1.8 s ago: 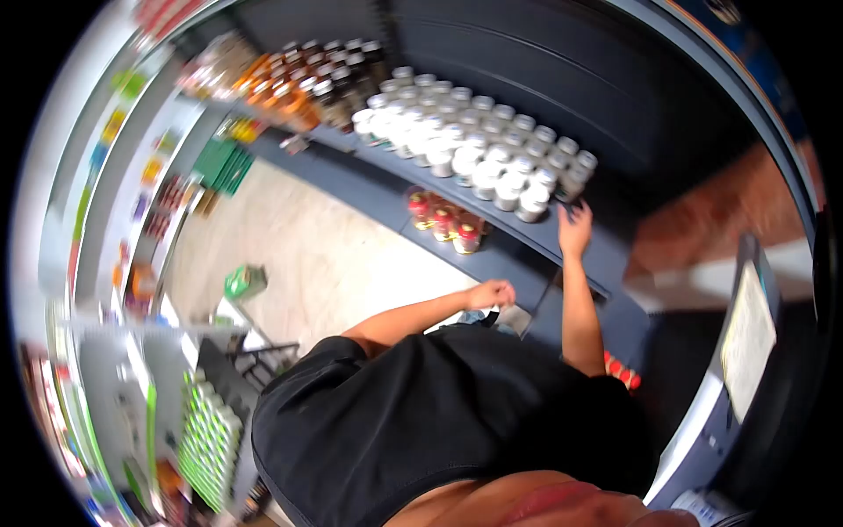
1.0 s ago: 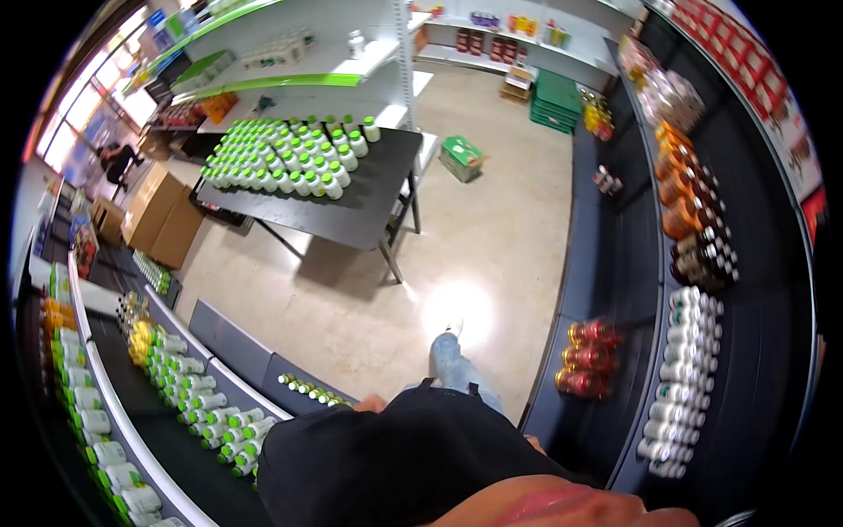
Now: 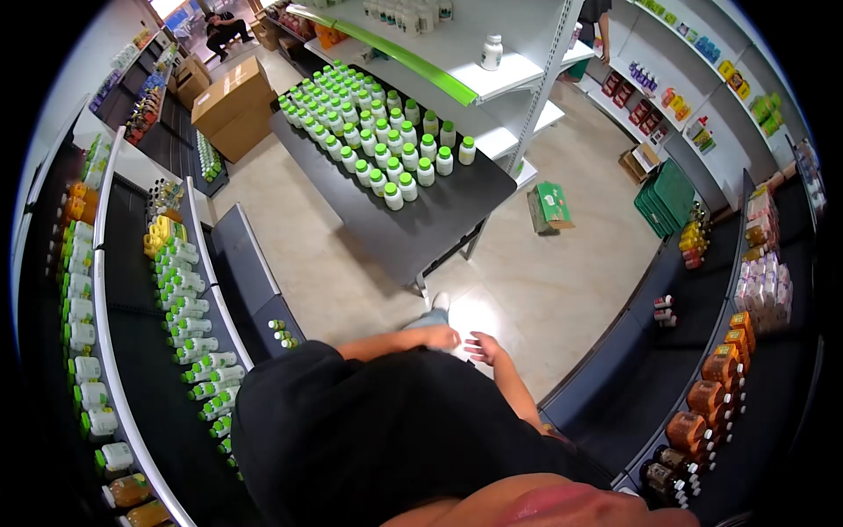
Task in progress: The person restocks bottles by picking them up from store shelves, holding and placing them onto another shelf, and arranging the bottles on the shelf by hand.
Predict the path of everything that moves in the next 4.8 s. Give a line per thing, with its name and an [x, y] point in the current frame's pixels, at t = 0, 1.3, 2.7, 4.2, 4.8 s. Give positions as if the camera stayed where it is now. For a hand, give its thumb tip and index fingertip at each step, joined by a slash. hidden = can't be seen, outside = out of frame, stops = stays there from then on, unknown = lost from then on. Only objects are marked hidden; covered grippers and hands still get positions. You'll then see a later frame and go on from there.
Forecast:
white bottle with white cap and teal label: [491, 53] [496, 42] [591, 310] [504, 442] [458, 516]
left hand: [454, 347]/[460, 344] [511, 59]/[483, 40] [598, 316]/[583, 321] [518, 421]/[500, 438] [471, 508]/[456, 514]
right hand: [472, 332]/[468, 333] [514, 45]/[517, 33] [590, 311]/[582, 309] [515, 438]/[503, 444] [467, 512]/[454, 512]

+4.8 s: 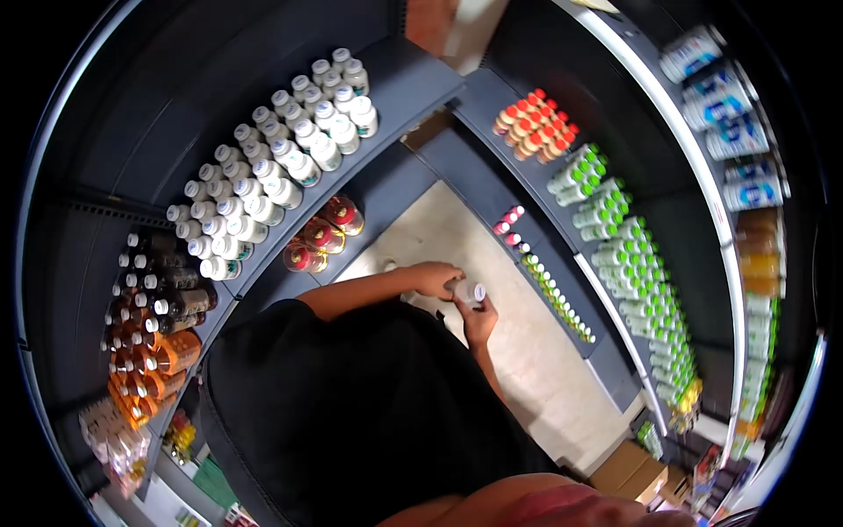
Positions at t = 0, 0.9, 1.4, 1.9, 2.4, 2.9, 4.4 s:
white bottle with white cap and teal label: [469, 292] [376, 80] [368, 88] hidden hidden hidden hidden
left hand: [452, 300]/[463, 279] [419, 95]/[382, 86] [453, 203]/[441, 192] [519, 377]/[518, 374] [584, 336]/[581, 336] [591, 407]/[586, 408] [616, 494]/[613, 494]
right hand: [458, 298]/[469, 290] [380, 85]/[376, 69] [373, 100]/[371, 82] [440, 213]/[449, 216] [466, 269]/[458, 266] [520, 419]/[517, 415] [575, 481]/[579, 475]

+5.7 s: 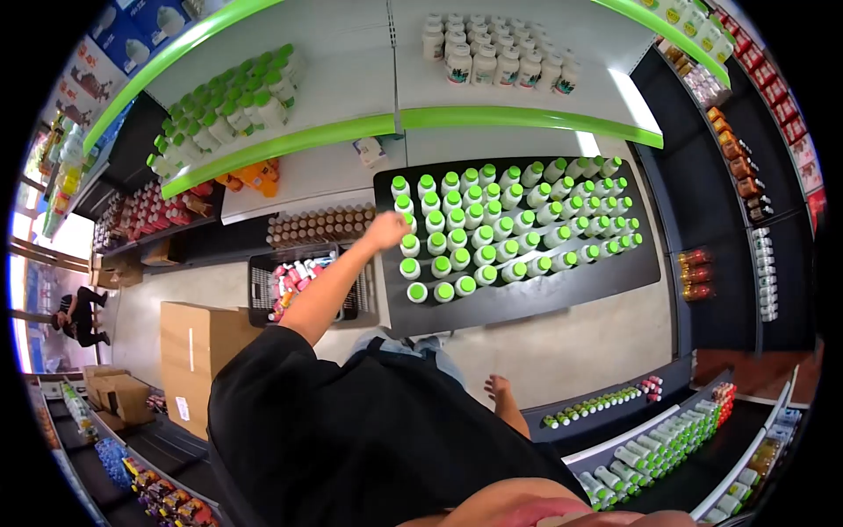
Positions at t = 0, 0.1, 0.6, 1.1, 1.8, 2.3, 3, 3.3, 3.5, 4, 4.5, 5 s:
white bottle with white cap and teal label: [458, 65] [458, 65] [461, 61] [409, 74] [383, 85] [422, 300] [499, 458] [552, 432] [593, 436] [630, 409] [688, 365] [714, 360]
left hand: [408, 228]/[404, 231] [402, 182]/[394, 184] [473, 75]/[453, 60] [409, 87]/[398, 80] [381, 92]/[375, 78] [409, 302]/[428, 283] [484, 458]/[506, 457] [533, 435]/[545, 431] [579, 437]/[594, 433] [629, 414]/[628, 408] [689, 372]/[687, 359] [716, 366]/[712, 354]
right hand: [490, 374]/[488, 376] [487, 377]/[485, 378] [467, 383]/[466, 383] [450, 209]/[460, 206] [363, 82]/[380, 71] [412, 302]/[440, 297] [495, 459]/[508, 466] [550, 437]/[560, 441] [593, 438]/[601, 443] [629, 413]/[630, 413] [691, 371]/[684, 369] [717, 360]/[713, 361]

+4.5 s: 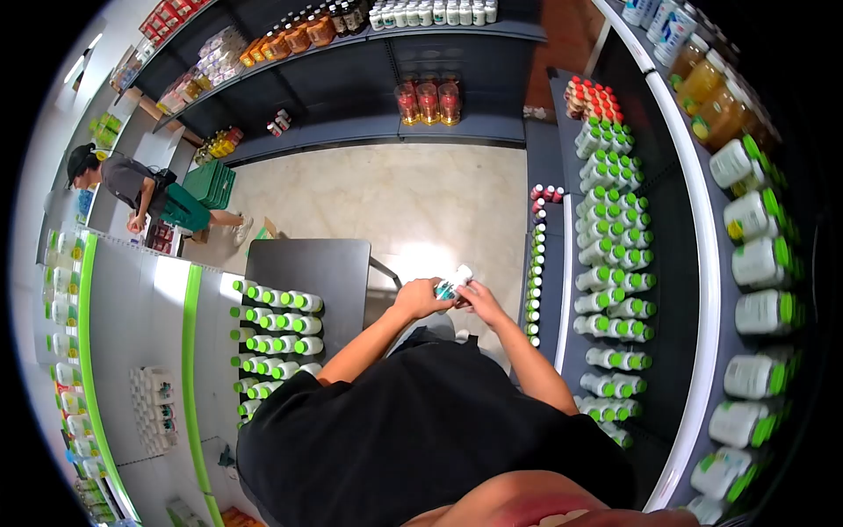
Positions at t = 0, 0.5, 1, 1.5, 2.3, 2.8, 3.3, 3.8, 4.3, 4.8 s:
white bottle with white cap and teal label: [452, 283] [488, 182] [530, 132] [508, 42] [491, 12] [490, 13] hidden hidden hidden hidden
left hand: [452, 304]/[439, 290] [492, 192]/[475, 186] [520, 126]/[521, 125] [505, 46]/[500, 38] [488, 18]/[485, 16] [452, 95]/[448, 102] [446, 163]/[452, 168] [528, 220]/[522, 224] [440, 252]/[436, 257] [486, 286]/[486, 285]
right hand: [459, 288]/[457, 289] [487, 180]/[492, 178] [536, 134]/[531, 141] [506, 40]/[510, 38] [487, 14]/[495, 8] [490, 23]/[494, 21] [406, 46]/[402, 46] outside outside [202, 47]/[186, 63]

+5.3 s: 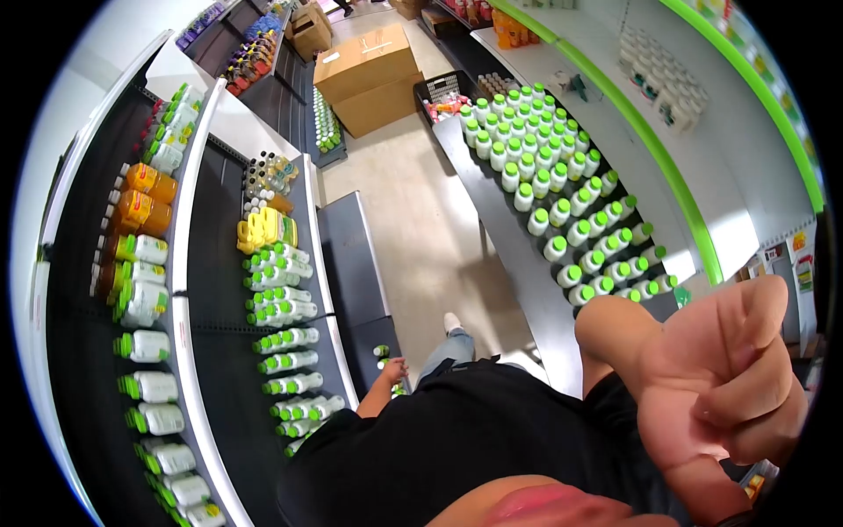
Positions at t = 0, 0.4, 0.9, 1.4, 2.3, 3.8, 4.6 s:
white bottle with white cap and teal label: hidden outside [616, 36] [608, 29] [564, 7] [374, 278] [436, 458]
left hand: [403, 365]/[406, 357] [395, 292]/[399, 290] [416, 181]/[417, 188] [421, 111]/[428, 112] [569, 24]/[574, 13] [376, 263]/[395, 292] [459, 469]/[459, 459]
right hand: [702, 481]/[740, 433] outside [611, 44]/[629, 41] [608, 41]/[626, 41] [562, 9]/[578, 16] [357, 282]/[356, 285] [430, 453]/[416, 458]

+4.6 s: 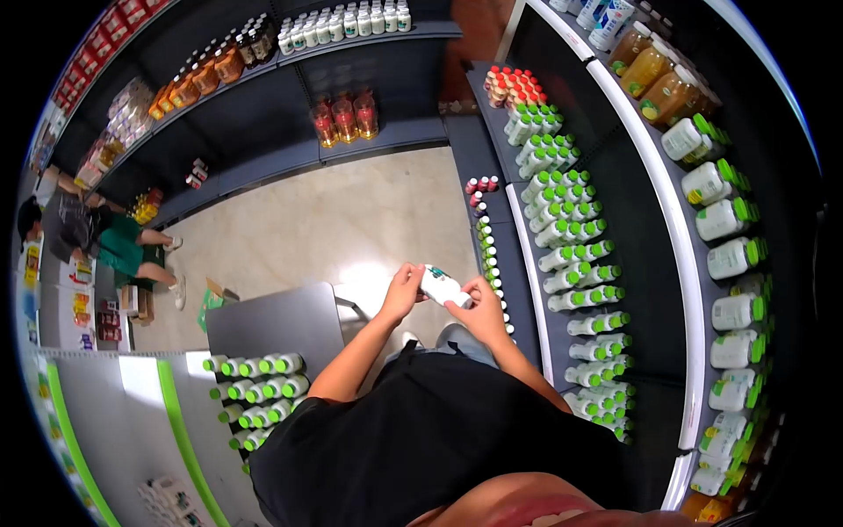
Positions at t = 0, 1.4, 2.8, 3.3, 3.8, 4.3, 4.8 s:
white bottle with white cap and teal label: [444, 287] [413, 51] [416, 2] [415, 3] hidden hidden hidden
left hand: [422, 267]/[422, 277] [401, 52]/[403, 59] outside/[420, 2] outside/[387, 0] [321, 86]/[322, 89] [316, 142]/[318, 138] [394, 227]/[396, 228]
right hand: [447, 302]/[463, 294] [413, 48]/[421, 43] [413, 2]/outside [426, 20]/[433, 22] [400, 102]/[406, 100] [308, 145]/[312, 141] [319, 193]/[320, 191]

